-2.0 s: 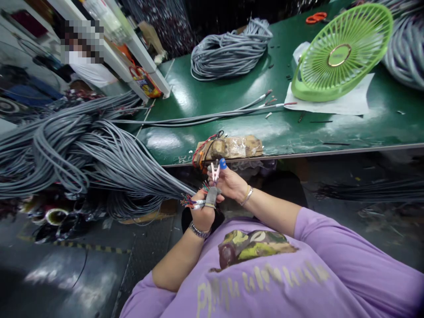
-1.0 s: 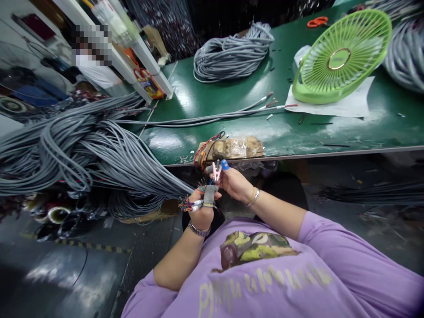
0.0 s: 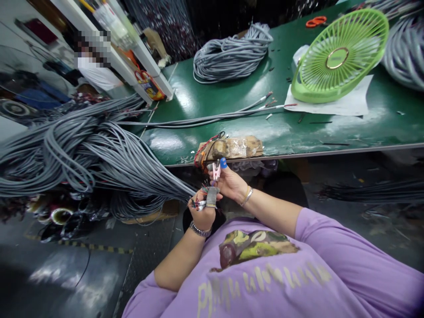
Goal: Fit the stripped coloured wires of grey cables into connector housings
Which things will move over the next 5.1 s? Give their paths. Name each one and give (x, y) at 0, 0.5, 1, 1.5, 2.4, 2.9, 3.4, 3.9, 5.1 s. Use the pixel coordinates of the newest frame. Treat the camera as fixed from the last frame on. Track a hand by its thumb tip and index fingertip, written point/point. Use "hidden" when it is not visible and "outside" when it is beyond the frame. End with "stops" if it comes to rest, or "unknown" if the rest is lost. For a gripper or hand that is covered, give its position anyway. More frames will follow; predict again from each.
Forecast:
bunch of grey cables with stripped coloured wires: (172, 185) (173, 184) (171, 185) (158, 194) (144, 211) (152, 206) (157, 208) (152, 204) (153, 201)
left hand: (213, 191)/(216, 194) (215, 190)/(218, 194) (209, 194)/(213, 194) (210, 201)/(211, 195) (211, 234)/(217, 228) (201, 222)/(206, 224) (216, 228)/(215, 228) (203, 215)/(210, 222) (200, 210)/(209, 217)
right hand: (220, 156)/(213, 169) (221, 156)/(213, 169) (226, 162)/(219, 174) (214, 200)/(212, 196) (218, 230)/(220, 225) (239, 184)/(246, 184) (204, 220)/(210, 216) (200, 213)/(207, 208) (205, 211)/(205, 201)

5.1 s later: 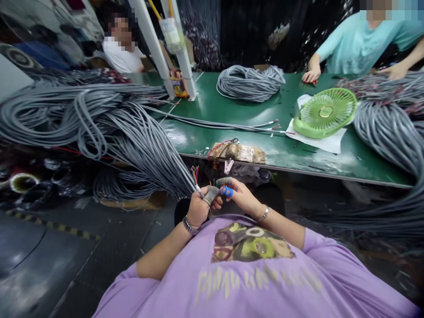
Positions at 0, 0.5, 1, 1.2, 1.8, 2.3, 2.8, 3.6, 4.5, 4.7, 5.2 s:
bunch of grey cables with stripped coloured wires: (180, 173) (181, 173) (187, 174) (186, 174) (187, 170) (191, 165) (190, 165) (191, 167) stops
left hand: (216, 189)/(219, 198) (217, 189)/(219, 200) (223, 194)/(224, 205) (223, 193)/(223, 204) (227, 183)/(226, 193) (231, 177)/(230, 187) (231, 178)/(230, 188) (229, 178)/(229, 187) stops
right hand: (221, 190)/(218, 184) (221, 188)/(218, 183) (219, 189)/(221, 188) (219, 186)/(221, 187) (231, 159)/(223, 169) (232, 156)/(224, 165) (237, 155)/(224, 165) (233, 155)/(224, 164) (232, 159)/(224, 166) (233, 158)/(224, 167) (232, 155)/(225, 164)

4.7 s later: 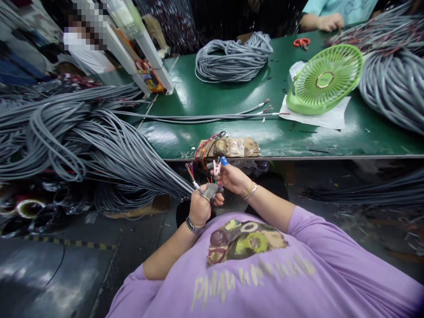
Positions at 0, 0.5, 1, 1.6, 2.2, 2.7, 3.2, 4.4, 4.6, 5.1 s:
right hand: (221, 156)/(213, 169) (219, 154)/(213, 165) (224, 156)/(211, 168) (217, 187)/(218, 185) (214, 187)/(217, 187) (215, 186)/(217, 186) (219, 154)/(212, 167) (222, 155)/(212, 164) stops

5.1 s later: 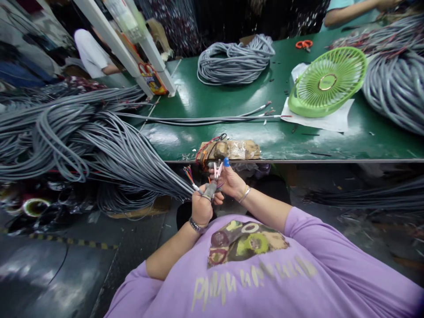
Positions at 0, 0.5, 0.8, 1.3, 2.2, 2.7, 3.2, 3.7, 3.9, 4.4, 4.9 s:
left hand: (215, 184)/(218, 192) (212, 191)/(217, 197) (215, 192)/(219, 201) (215, 192)/(218, 201) (215, 184)/(218, 194) (220, 188)/(222, 199) (214, 188)/(218, 198) (217, 183)/(221, 194) stops
right hand: (224, 156)/(214, 167) (221, 175)/(219, 184) (216, 188)/(219, 188) (216, 190)/(218, 188) (222, 160)/(216, 172) (215, 184)/(214, 179) (217, 187)/(219, 181) (223, 157)/(215, 172) (222, 156)/(212, 171) (221, 155)/(214, 168) (226, 155)/(215, 168)

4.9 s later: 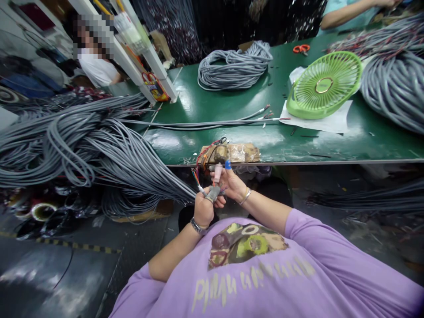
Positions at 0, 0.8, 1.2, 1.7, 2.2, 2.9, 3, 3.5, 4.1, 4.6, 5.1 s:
left hand: (218, 187)/(221, 198) (226, 199)/(223, 212) (218, 193)/(221, 203) (215, 196)/(219, 207) (208, 194)/(213, 200) (210, 195)/(214, 203) (209, 194)/(213, 203) (206, 195)/(211, 203) (204, 192)/(208, 197) (216, 191)/(218, 199) (217, 186)/(218, 195)
right hand: (226, 158)/(215, 171) (217, 190)/(219, 192) (220, 194)/(223, 192) (215, 192)/(216, 192) (218, 190)/(219, 192) (209, 191)/(213, 191) (209, 191)/(211, 191) (209, 193)/(214, 192) (213, 201)/(218, 201) (219, 164)/(212, 176) (220, 163)/(215, 174)

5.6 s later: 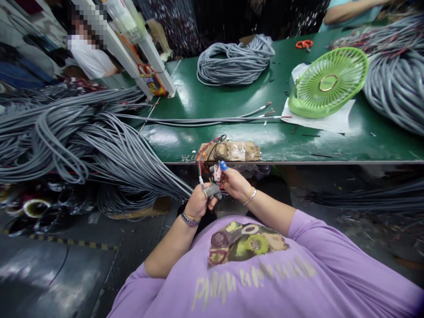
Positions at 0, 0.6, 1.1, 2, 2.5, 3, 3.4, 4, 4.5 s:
left hand: (219, 186)/(219, 196) (214, 191)/(218, 198) (218, 187)/(220, 196) (214, 187)/(217, 194) (217, 188)/(220, 196) (211, 188)/(215, 194) (214, 187)/(217, 194) (212, 192)/(216, 197) (222, 198)/(220, 207)
right hand: (221, 161)/(213, 170) (219, 163)/(214, 173) (221, 158)/(213, 170) (221, 161)/(215, 172) (223, 160)/(215, 171) (221, 163)/(217, 173) (220, 158)/(214, 170) (223, 162)/(213, 177) (216, 193)/(220, 192)

